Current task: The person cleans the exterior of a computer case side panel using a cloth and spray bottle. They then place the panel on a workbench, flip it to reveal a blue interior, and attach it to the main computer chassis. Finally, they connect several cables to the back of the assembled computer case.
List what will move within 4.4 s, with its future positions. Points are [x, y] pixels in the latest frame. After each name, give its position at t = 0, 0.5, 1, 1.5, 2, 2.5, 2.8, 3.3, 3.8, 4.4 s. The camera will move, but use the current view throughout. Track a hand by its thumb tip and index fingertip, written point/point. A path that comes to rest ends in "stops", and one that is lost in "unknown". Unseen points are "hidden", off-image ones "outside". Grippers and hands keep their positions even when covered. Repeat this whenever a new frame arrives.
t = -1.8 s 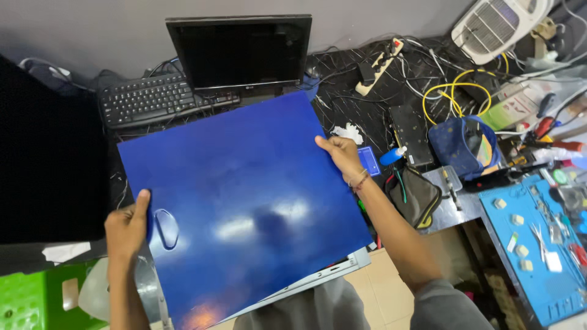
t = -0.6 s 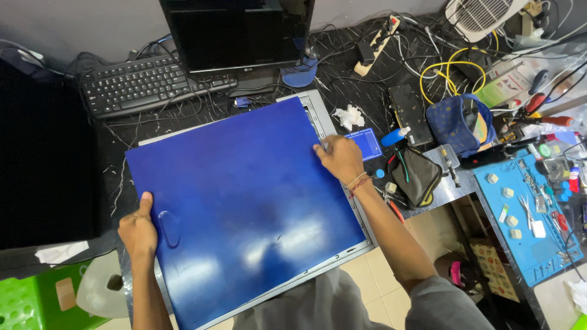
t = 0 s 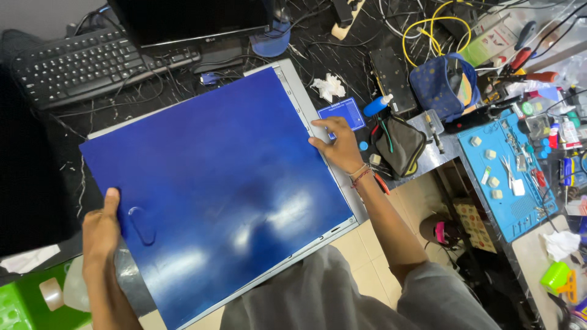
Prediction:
blue computer side panel with black inner face: [218, 194] [217, 195] [221, 196] [222, 197] [221, 196] [219, 199] [218, 199] [224, 190] [224, 190] [230, 186]
left hand: [114, 193]/[122, 228] [110, 193]/[119, 207] [116, 196]/[115, 233] [115, 196]/[113, 236] [112, 191]/[109, 231] [102, 197]/[109, 216] [103, 196]/[112, 213] [110, 187]/[124, 216] [113, 190]/[127, 226] [103, 184]/[110, 187]
right hand: [310, 145]/[313, 128] [306, 146]/[308, 140] [311, 156]/[313, 139] [311, 156]/[313, 140] [313, 156]/[312, 140] [314, 158]/[312, 142] [314, 157]/[311, 142] [314, 158]/[312, 140] [315, 159]/[314, 138] [319, 155]/[320, 127]

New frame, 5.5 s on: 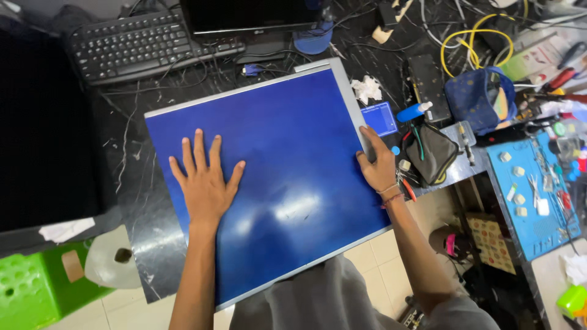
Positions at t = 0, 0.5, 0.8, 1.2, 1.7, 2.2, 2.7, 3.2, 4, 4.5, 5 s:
blue computer side panel with black inner face: [270, 179] [264, 175] [263, 176] [261, 177] [261, 180] [264, 180] [257, 182] [246, 189] [227, 184] [240, 211] [243, 202]
silver and blue computer case: [273, 179] [269, 195] stops
left hand: [244, 169]/[219, 144] [241, 168]/[220, 159] [236, 166]/[215, 152] [235, 168]/[220, 153] [195, 178]/[149, 174] [185, 183]/[164, 190] [173, 194]/[165, 208] [167, 193]/[164, 176] [112, 218]/[127, 214] [63, 228]/[109, 194] [134, 235]/[80, 185]
right hand: [361, 158]/[362, 133] [360, 160]/[359, 148] [358, 164]/[359, 146] [358, 164]/[364, 151] [358, 165]/[356, 147] [357, 163]/[357, 142] [341, 169]/[354, 145] [346, 166]/[355, 148] [357, 192]/[352, 172] [363, 190]/[354, 170] [380, 175]/[375, 146]

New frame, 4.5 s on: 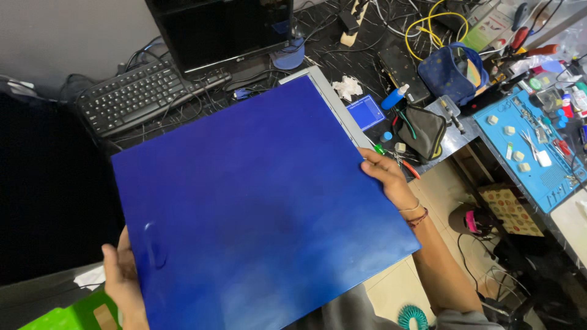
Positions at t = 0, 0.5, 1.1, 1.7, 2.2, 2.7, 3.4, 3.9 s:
blue computer side panel with black inner face: [257, 211] [256, 197] [237, 128] [204, 54] [179, 3] outside outside outside
left hand: [106, 252]/[139, 220] [168, 248]/[114, 214] [134, 173]/[121, 162] [139, 115]/[135, 127] [124, 75]/[118, 82] [120, 68]/[124, 75] [123, 70]/[123, 73] [151, 79]/[124, 83]
right hand: [362, 169]/[351, 155] [374, 150]/[364, 128] [366, 94]/[359, 79] [323, 1]/[296, 39] outside/[294, 12] [260, 2]/outside [263, 17]/outside [268, 29]/[280, 3]

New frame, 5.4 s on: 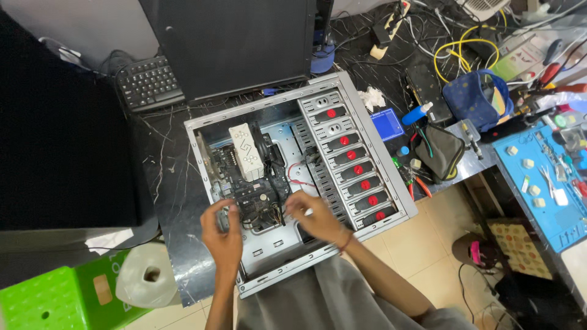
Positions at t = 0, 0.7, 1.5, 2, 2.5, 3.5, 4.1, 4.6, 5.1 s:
silver and blue computer case: [298, 179] [305, 178] [297, 171] [262, 182] [215, 188] [254, 171] [283, 153] [287, 152] [312, 155]
left hand: [235, 213]/[233, 207] [207, 244]/[205, 237] [238, 217]/[240, 203] [213, 254]/[212, 237] [210, 305]/[183, 280] [313, 267]/[248, 226] [190, 166]/[213, 159] [221, 164]/[213, 163] [337, 211]/[271, 192]
right hand: [290, 214]/[286, 210] [223, 229]/[228, 224] [268, 202]/[276, 197] [260, 216]/[268, 208] [261, 224]/[280, 209] [335, 139]/[346, 134] [359, 116]/[350, 116] [359, 123]/[365, 136] [439, 131]/[437, 150]

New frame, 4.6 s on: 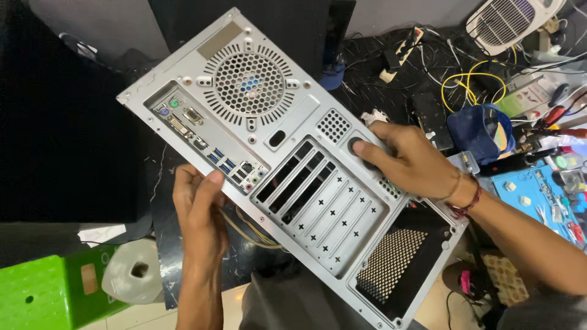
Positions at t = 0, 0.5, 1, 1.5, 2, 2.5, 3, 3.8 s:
silver and blue computer case: [289, 170] [313, 177] [311, 155] [295, 171] [292, 176] [309, 170] [302, 174] [289, 168]
left hand: [222, 182]/[215, 178] [329, 248]/[267, 220] [428, 297]/[362, 262] [407, 284]/[373, 261] [392, 268]/[365, 265] [355, 270]/[341, 257] [268, 201]/[223, 171] [253, 185]/[199, 152]
right hand: [361, 155]/[367, 167] [440, 169]/[436, 187] [463, 198]/[444, 212] [403, 223]/[399, 225] [421, 192]/[409, 190] [465, 211]/[452, 179] [437, 220]/[468, 183] [381, 212]/[394, 171]

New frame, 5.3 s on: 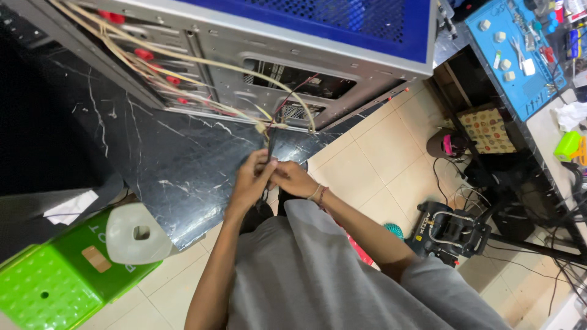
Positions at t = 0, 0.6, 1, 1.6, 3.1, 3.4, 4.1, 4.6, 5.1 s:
black cable bundle: [270, 158] [267, 167] [255, 168] [261, 163] [277, 163] [284, 173] [239, 145] [222, 133] [221, 130]
left hand: [276, 164]/[271, 156] [267, 184]/[270, 173] [252, 195]/[249, 186] [239, 169]/[235, 153] [247, 156]/[262, 149] [271, 173]/[280, 180] [228, 154]/[230, 144] [186, 123]/[196, 130] [201, 116]/[193, 121]
right hand: [268, 182]/[262, 182] [269, 163]/[267, 167] [271, 152]/[268, 157] [273, 162]/[268, 163] [285, 140]/[292, 152] [286, 134]/[296, 149] [269, 142]/[264, 136] [249, 136]/[245, 137] [246, 139]/[246, 137]

